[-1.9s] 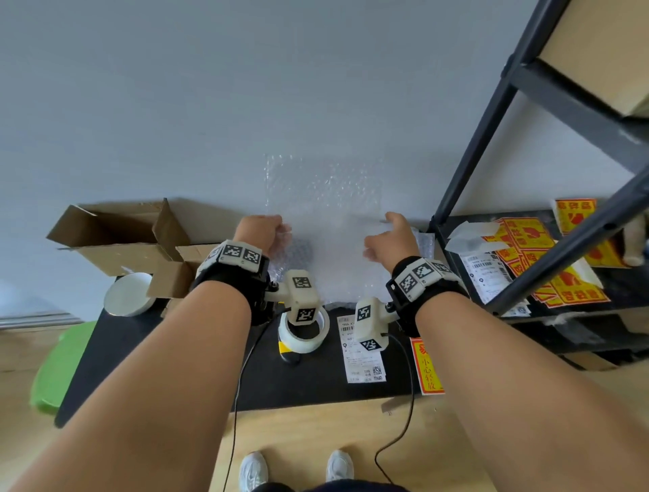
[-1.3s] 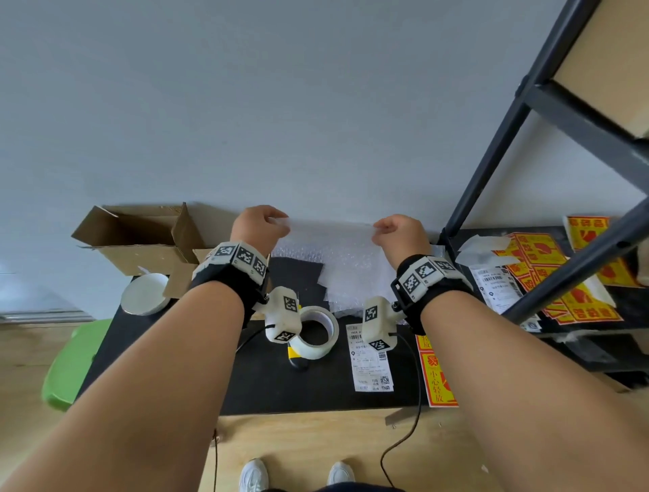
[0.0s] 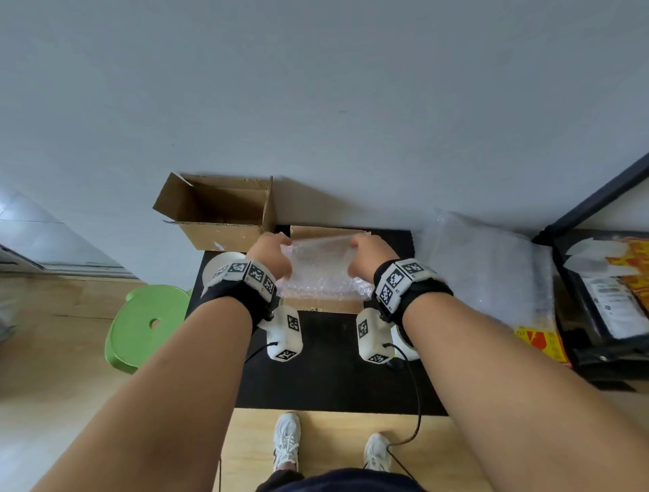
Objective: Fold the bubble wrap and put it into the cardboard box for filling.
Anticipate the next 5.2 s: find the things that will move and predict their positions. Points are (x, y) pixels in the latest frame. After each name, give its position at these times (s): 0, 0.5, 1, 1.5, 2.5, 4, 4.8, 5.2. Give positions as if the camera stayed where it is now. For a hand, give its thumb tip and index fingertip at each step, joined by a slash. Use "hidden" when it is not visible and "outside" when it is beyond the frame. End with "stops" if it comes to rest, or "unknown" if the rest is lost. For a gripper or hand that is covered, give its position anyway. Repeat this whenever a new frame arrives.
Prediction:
clear bubble wrap sheet: (320, 266) (327, 273) (326, 271) (328, 277) (325, 278) (308, 275) stops
clear bubble wrap sheet: (487, 269) (487, 269) (487, 269) (487, 269) (487, 269) (487, 269) (487, 269) (511, 257)
left hand: (284, 274)/(290, 243) (303, 277)/(301, 257) (292, 280)/(296, 268) (304, 273)/(310, 261) (298, 278)/(295, 279) (410, 258)/(415, 247) (460, 298)/(465, 284) (476, 232)/(478, 196)
right hand: (357, 265)/(353, 247) (354, 272)/(352, 266) (354, 276)/(347, 262) (343, 278)/(340, 266) (348, 268)/(342, 264) (492, 275)/(484, 265) (546, 298)/(548, 292) (588, 245)/(582, 249)

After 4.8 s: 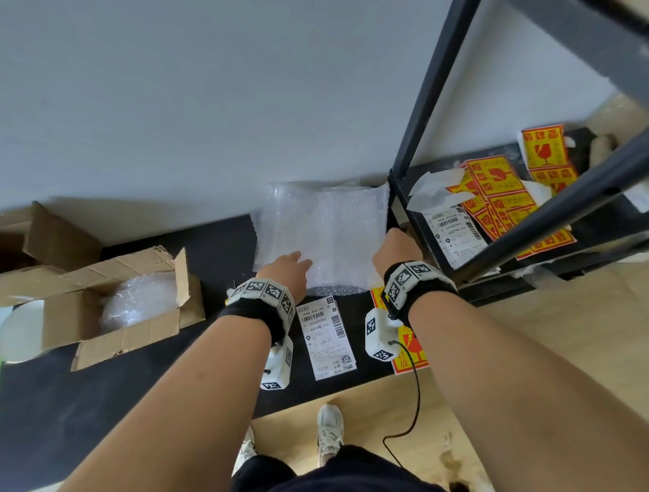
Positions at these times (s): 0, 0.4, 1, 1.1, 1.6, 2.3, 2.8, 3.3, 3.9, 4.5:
clear bubble wrap sheet: (322, 233) (323, 222) (283, 185) (274, 188) (259, 234) (243, 202) (235, 212) (223, 241) (222, 233) (230, 238)
left hand: (299, 276)/(310, 258) (278, 206)/(271, 164) (218, 193)/(223, 190) (212, 205)/(218, 198) (189, 229)/(185, 212) (218, 220)/(218, 218) (197, 244)/(200, 248) (190, 266)/(192, 261) (202, 251)/(189, 238) (180, 262)/(203, 260)
right hand: (383, 251)/(387, 243) (383, 191)/(378, 198) (328, 185)/(360, 167) (321, 199)/(346, 166) (304, 221)/(303, 199) (266, 201)/(296, 192) (268, 234)/(253, 214) (261, 220)/(238, 198) (216, 251)/(234, 205) (270, 237)/(221, 231)

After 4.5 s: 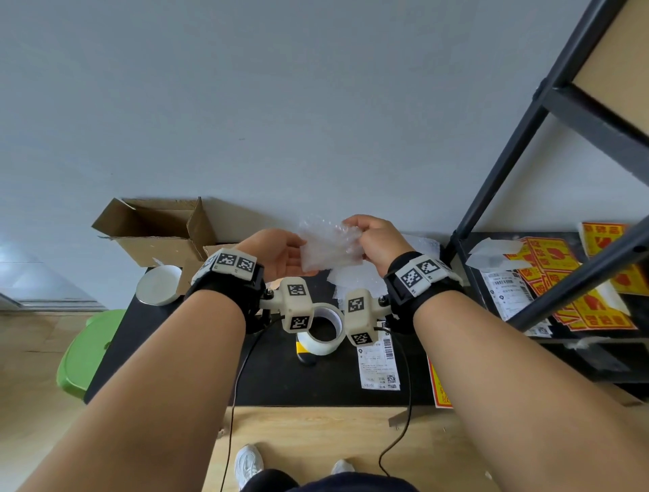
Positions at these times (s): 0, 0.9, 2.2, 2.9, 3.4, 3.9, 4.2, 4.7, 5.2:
clear bubble wrap sheet: (330, 244) (246, 250) (203, 272) (210, 271) (209, 276) (210, 279) (209, 277) (218, 276) (228, 275)
small cardboard box: (203, 264) (203, 264) (205, 264) (205, 266) (216, 266) (218, 267) (217, 270) (237, 269) (237, 269)
left hand: (301, 247)/(313, 252) (244, 257)/(243, 244) (182, 276)/(182, 263) (184, 276)/(186, 260) (201, 281)/(205, 267) (200, 283)/(205, 264) (200, 277)/(205, 269) (254, 240)/(266, 233) (357, 272)/(368, 260)
right hand: (366, 244)/(338, 230) (251, 260)/(259, 246) (200, 270)/(207, 274) (211, 280)/(222, 270) (214, 283)/(219, 266) (207, 274)/(215, 281) (224, 277)/(222, 263) (322, 261)/(317, 254) (430, 287)/(435, 280)

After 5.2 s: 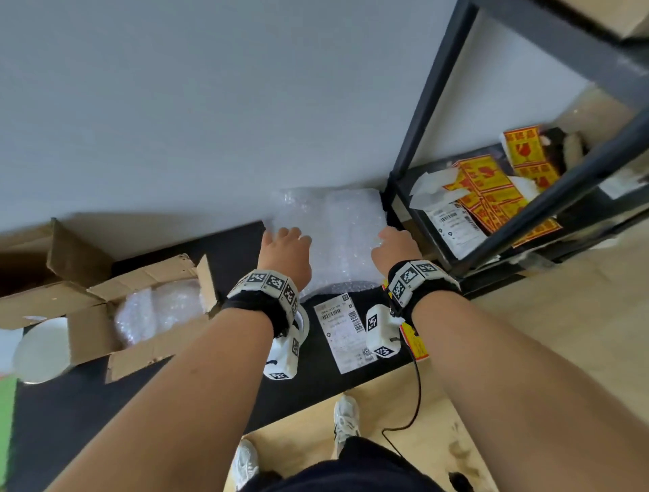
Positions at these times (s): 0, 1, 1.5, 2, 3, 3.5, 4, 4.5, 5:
clear bubble wrap sheet: (333, 235) (345, 218) (332, 187) (323, 212) (319, 213) (314, 205) (323, 227) (318, 208) (310, 220)
left hand: (300, 257)/(308, 237) (306, 200)/(291, 154) (294, 185)/(299, 184) (285, 222)/(280, 181) (307, 216)/(305, 214) (291, 214)/(292, 216) (300, 235)/(295, 219) (321, 224)/(305, 221) (300, 223)/(298, 230)
right hand: (382, 248)/(384, 237) (393, 195)/(392, 201) (378, 194)/(389, 193) (379, 206)/(368, 182) (347, 175)/(362, 176) (346, 208)/(337, 194) (363, 205)/(331, 197) (337, 218)/(346, 190) (336, 217)/(322, 196)

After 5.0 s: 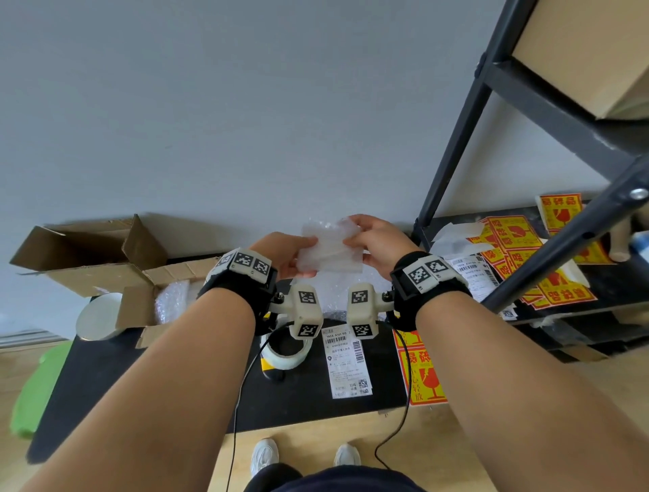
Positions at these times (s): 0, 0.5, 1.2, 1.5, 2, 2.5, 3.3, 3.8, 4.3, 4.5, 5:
clear bubble wrap sheet: (330, 246) (305, 259) (214, 258) (202, 264) (203, 280) (201, 288) (197, 293) (206, 293) (215, 293) (213, 292) (202, 296)
left hand: (316, 245)/(315, 252) (290, 255)/(291, 255) (167, 276)/(182, 269) (174, 306)/(190, 275) (178, 310)/(189, 277) (178, 312)/(188, 274) (180, 313)/(192, 277) (181, 313)/(193, 278) (183, 309)/(194, 275) (181, 311)/(193, 277) (168, 310)/(179, 287)
right hand: (348, 245)/(338, 225) (340, 251)/(308, 247) (224, 265)/(231, 261) (210, 276)/(224, 259) (199, 295)/(215, 281) (205, 298)/(218, 293) (207, 293)/(218, 290) (218, 288)/(229, 289) (223, 296)/(232, 292) (222, 300)/(229, 294) (211, 294)/(204, 282)

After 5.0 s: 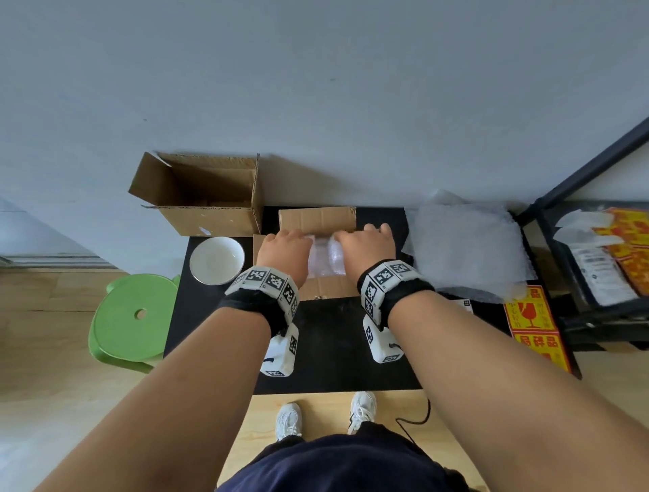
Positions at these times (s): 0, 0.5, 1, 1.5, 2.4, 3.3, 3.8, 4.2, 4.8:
left hand: (302, 265)/(309, 242) (298, 257)/(306, 244) (302, 260)/(307, 240) (283, 257)/(289, 247) (280, 263)/(292, 241) (298, 270)/(300, 261) (306, 300)/(305, 263) (297, 257)/(300, 237) (298, 254)/(298, 239)
right hand: (350, 255)/(337, 240) (356, 248)/(353, 245) (356, 252)/(354, 245) (355, 252)/(346, 250) (357, 251)/(345, 233) (345, 269)/(345, 261) (339, 304)/(349, 270) (353, 257)/(350, 252) (352, 263)/(334, 235)

